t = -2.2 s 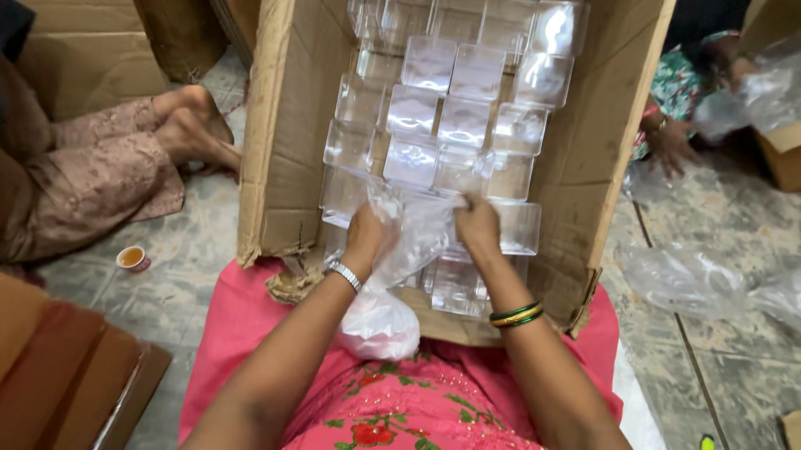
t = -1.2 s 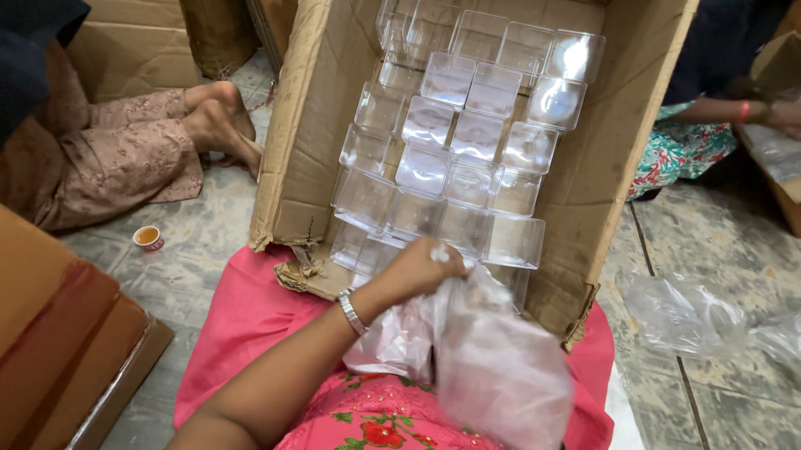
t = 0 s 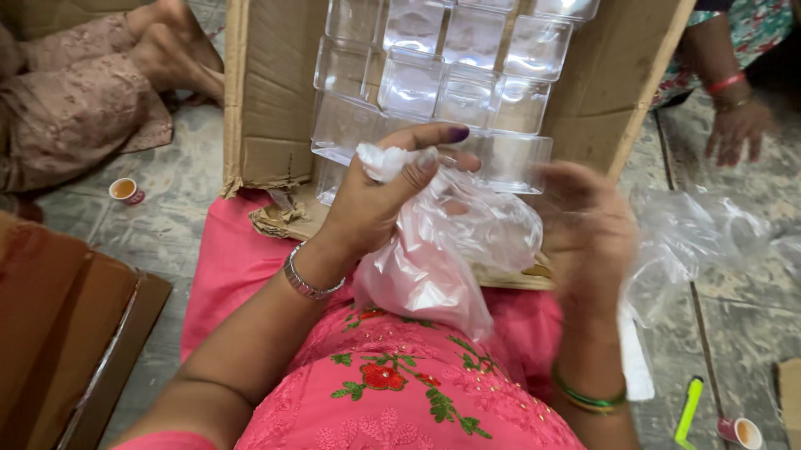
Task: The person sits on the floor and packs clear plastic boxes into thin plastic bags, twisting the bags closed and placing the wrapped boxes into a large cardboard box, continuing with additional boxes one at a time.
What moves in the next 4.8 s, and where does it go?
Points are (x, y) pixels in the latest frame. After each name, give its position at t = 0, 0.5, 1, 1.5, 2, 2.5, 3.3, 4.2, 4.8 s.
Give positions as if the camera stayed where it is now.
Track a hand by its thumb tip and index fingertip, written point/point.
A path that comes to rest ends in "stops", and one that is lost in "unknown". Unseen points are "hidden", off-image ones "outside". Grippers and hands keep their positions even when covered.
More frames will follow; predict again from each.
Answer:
bunch of thin plastic bags: (413, 262) (355, 274) (345, 278) (356, 277) (388, 276) (380, 278) (302, 268) (397, 245) (389, 254)
clear plastic box: hidden hidden (449, 223) (457, 222) (475, 221) (475, 247) (652, 295) (680, 251) (680, 251)
thin clear plastic bag: (488, 222) (427, 233) (404, 299) (492, 245) (513, 251) (484, 269) (652, 293) (683, 259) (683, 259)
left hand: (433, 162)/(457, 134) (364, 177)/(368, 192) (366, 228)/(356, 238) (424, 220)/(422, 218) (444, 194)/(441, 208) (449, 200)/(440, 218) (301, 189)/(307, 179) (398, 162)/(411, 126) (398, 187)/(388, 159)
right hand: (589, 212)/(576, 195) (488, 215)/(477, 227) (451, 323)/(435, 327) (479, 211)/(475, 203) (526, 236)/(504, 216) (520, 228)/(492, 207) (685, 300)/(667, 284) (438, 207)/(443, 199) (444, 197)/(443, 170)

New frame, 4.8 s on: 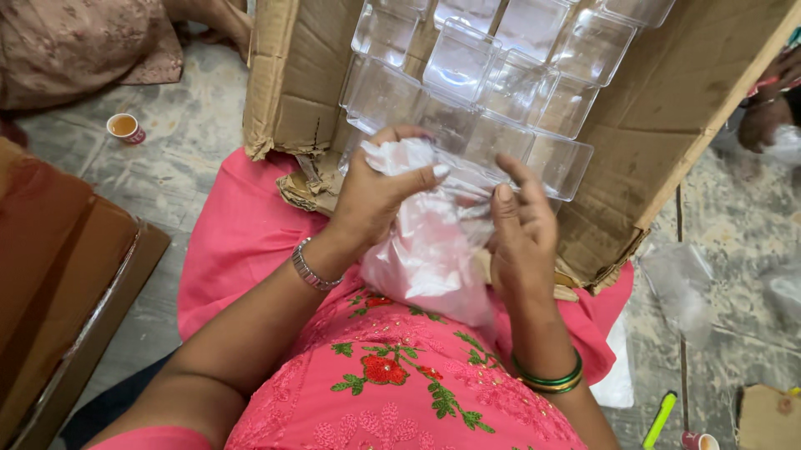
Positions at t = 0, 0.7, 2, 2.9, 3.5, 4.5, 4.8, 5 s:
bunch of thin plastic bags: (419, 244) (409, 269) (426, 272) (321, 235) (321, 219) (440, 234) (420, 223) (423, 221)
clear plastic box: hidden hidden (474, 220) (666, 283) (696, 274) stops
thin clear plastic bag: (466, 212) (454, 236) (486, 206) (674, 278) (693, 279) stops
thin clear plastic bag: hidden hidden hidden hidden hidden hidden (449, 215) (451, 232)
left hand: (441, 176)/(433, 145) (436, 174)/(434, 181) (450, 168)/(452, 186) (343, 155)/(354, 145) (371, 133)/(341, 121) (468, 186)/(479, 157) (444, 179)/(443, 155) (448, 192)/(441, 180)
right hand: (487, 194)/(487, 165) (515, 193)/(494, 204) (512, 210)/(494, 188) (687, 302)/(678, 292) (716, 253)/(756, 251) (462, 203)/(466, 194) (495, 199)/(488, 190) (488, 204)/(490, 190)

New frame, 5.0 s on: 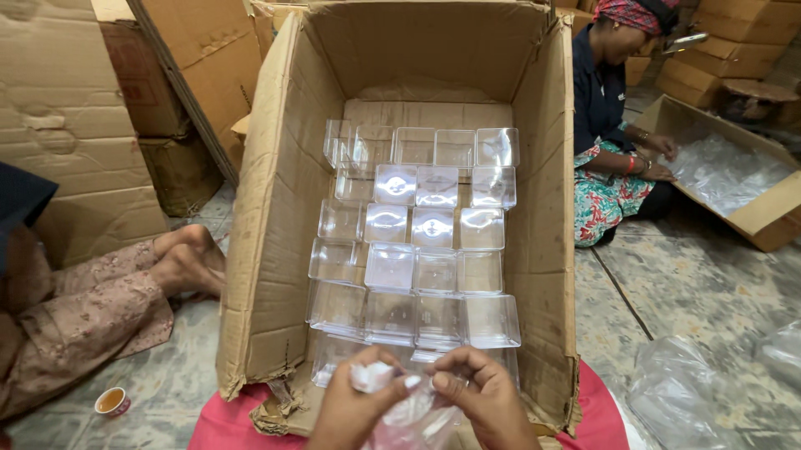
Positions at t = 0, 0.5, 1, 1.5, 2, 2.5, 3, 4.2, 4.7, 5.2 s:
bunch of thin plastic bags: (390, 413) (381, 407) (388, 401) (378, 424) outside outside (401, 428) outside (369, 419) (350, 373)
clear plastic box: hidden hidden (426, 365) (425, 378) outside (676, 402) (667, 402) stops
thin clear plastic bag: (423, 415) (426, 402) (425, 384) (420, 398) outside (680, 396) (666, 401) stops
thin clear plastic bag: hidden hidden hidden hidden hidden hidden hidden (415, 381) (410, 316) (383, 290)
left hand: (405, 377)/(397, 369) (393, 378)/(394, 381) (392, 350)/(384, 343) (396, 350)/(399, 359) (455, 380)/(452, 383) (401, 384)/(400, 365) (407, 358)/(398, 333) (398, 350)/(395, 351) (363, 307)/(367, 308) (358, 278)/(352, 282)
right hand: (445, 377)/(443, 363) (458, 366)/(449, 370) (465, 353)/(468, 334) (466, 367)/(461, 342) outside/(469, 422) (695, 407)/(706, 412) (655, 349)/(658, 349) (444, 354)/(441, 355) (458, 283)/(458, 276) (416, 270)/(411, 253)

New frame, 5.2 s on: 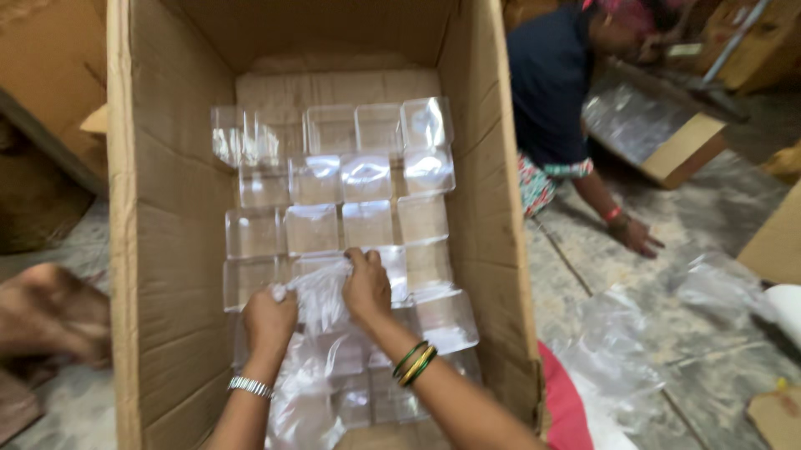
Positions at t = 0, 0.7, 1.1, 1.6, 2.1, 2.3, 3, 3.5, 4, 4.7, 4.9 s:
bunch of thin plastic bags: (298, 400) (294, 402) (337, 434) (365, 440) outside outside outside outside outside (371, 383) (382, 381)
clear plastic box: (319, 281) (334, 358) (388, 409) (567, 337) (613, 339) (606, 361) stops
thin clear plastic bag: (319, 306) (330, 372) (389, 421) (569, 335) (614, 337) (605, 363) stops
thin clear plastic bag: hidden hidden hidden hidden hidden hidden (412, 435) (414, 429) (419, 420) (445, 324) (393, 257)
left hand: (290, 291)/(284, 295) (279, 341)/(290, 335) (347, 367)/(350, 374) (377, 384)/(364, 343) (384, 387)/(379, 358) (386, 382)/(374, 362) (378, 387)/(367, 380) (383, 388)/(376, 379) (384, 371)/(383, 360) (366, 293)/(363, 289) (368, 272)/(353, 265)
right hand: (355, 272)/(347, 254) (375, 323)/(352, 315) (417, 369)/(390, 363) (596, 339)/(583, 323) (616, 340)/(639, 349) (602, 329)/(616, 324) (418, 368)/(427, 357) (419, 374)/(415, 358) (442, 351)/(436, 362) (445, 264)/(446, 248) (409, 264)/(413, 253)

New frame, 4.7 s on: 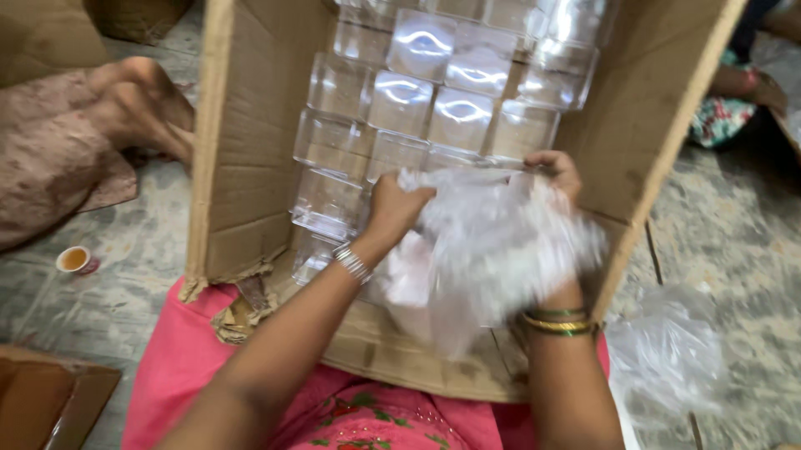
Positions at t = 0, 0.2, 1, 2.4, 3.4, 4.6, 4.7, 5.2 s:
bunch of thin plastic bags: (407, 275) (415, 277) (415, 344) (335, 323) (375, 363) (373, 325) (368, 339) (371, 368)
clear plastic box: hidden (464, 185) (494, 275) (638, 368) stops
thin clear plastic bag: (501, 250) (469, 164) (475, 255) (640, 383) stops
clear plastic box: hidden hidden hidden hidden hidden (411, 246) (417, 274) (461, 384)
thin clear plastic bag: hidden hidden hidden hidden (421, 320) (411, 299) (425, 329) (476, 406)
left hand: (431, 191)/(428, 185) (438, 171)/(424, 159) (438, 250)/(443, 236) (416, 303)/(427, 285) (360, 262)/(362, 274) (366, 234)/(367, 242) (379, 255)/(371, 268) (410, 280)/(410, 271)
right hand: (523, 191)/(532, 174) (481, 179)/(489, 169) (517, 267)/(497, 254) (632, 319)/(631, 306) (491, 281)/(476, 278) (452, 244)/(450, 215) (460, 255)/(441, 233) (498, 385)/(444, 356)

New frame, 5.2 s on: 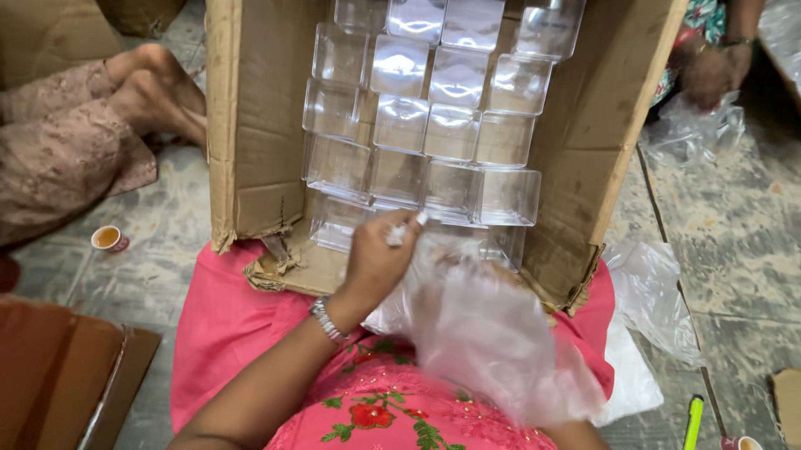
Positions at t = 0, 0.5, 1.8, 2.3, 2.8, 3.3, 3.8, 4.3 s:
bunch of thin plastic bags: (392, 306) (409, 282) (375, 283) (370, 283) (357, 242) (345, 235) (364, 267) (372, 295)
clear plastic box: (476, 319) (696, 283) (649, 237) stops
thin clear plastic bag: (491, 337) (697, 280) (648, 240) stops
clear plastic box: hidden hidden hidden hidden hidden (379, 180) (415, 211) (433, 259)
thin clear plastic bag: hidden hidden (406, 245) (391, 254) (378, 194) (385, 188) (417, 232) (429, 284)
left hand: (422, 223)/(421, 217) (395, 208)/(394, 174) (375, 221)/(367, 209) (347, 204)/(348, 197) (321, 152)/(320, 157) (333, 149)/(326, 155) (371, 172)/(373, 181) (425, 215)/(423, 214)
right hand: (510, 303)/(458, 284) (744, 303)/(723, 278) (437, 219)/(430, 214) (407, 215)/(407, 227) (421, 139)/(430, 134) (377, 173)/(376, 171) (443, 188)/(423, 170) (488, 244)/(470, 202)

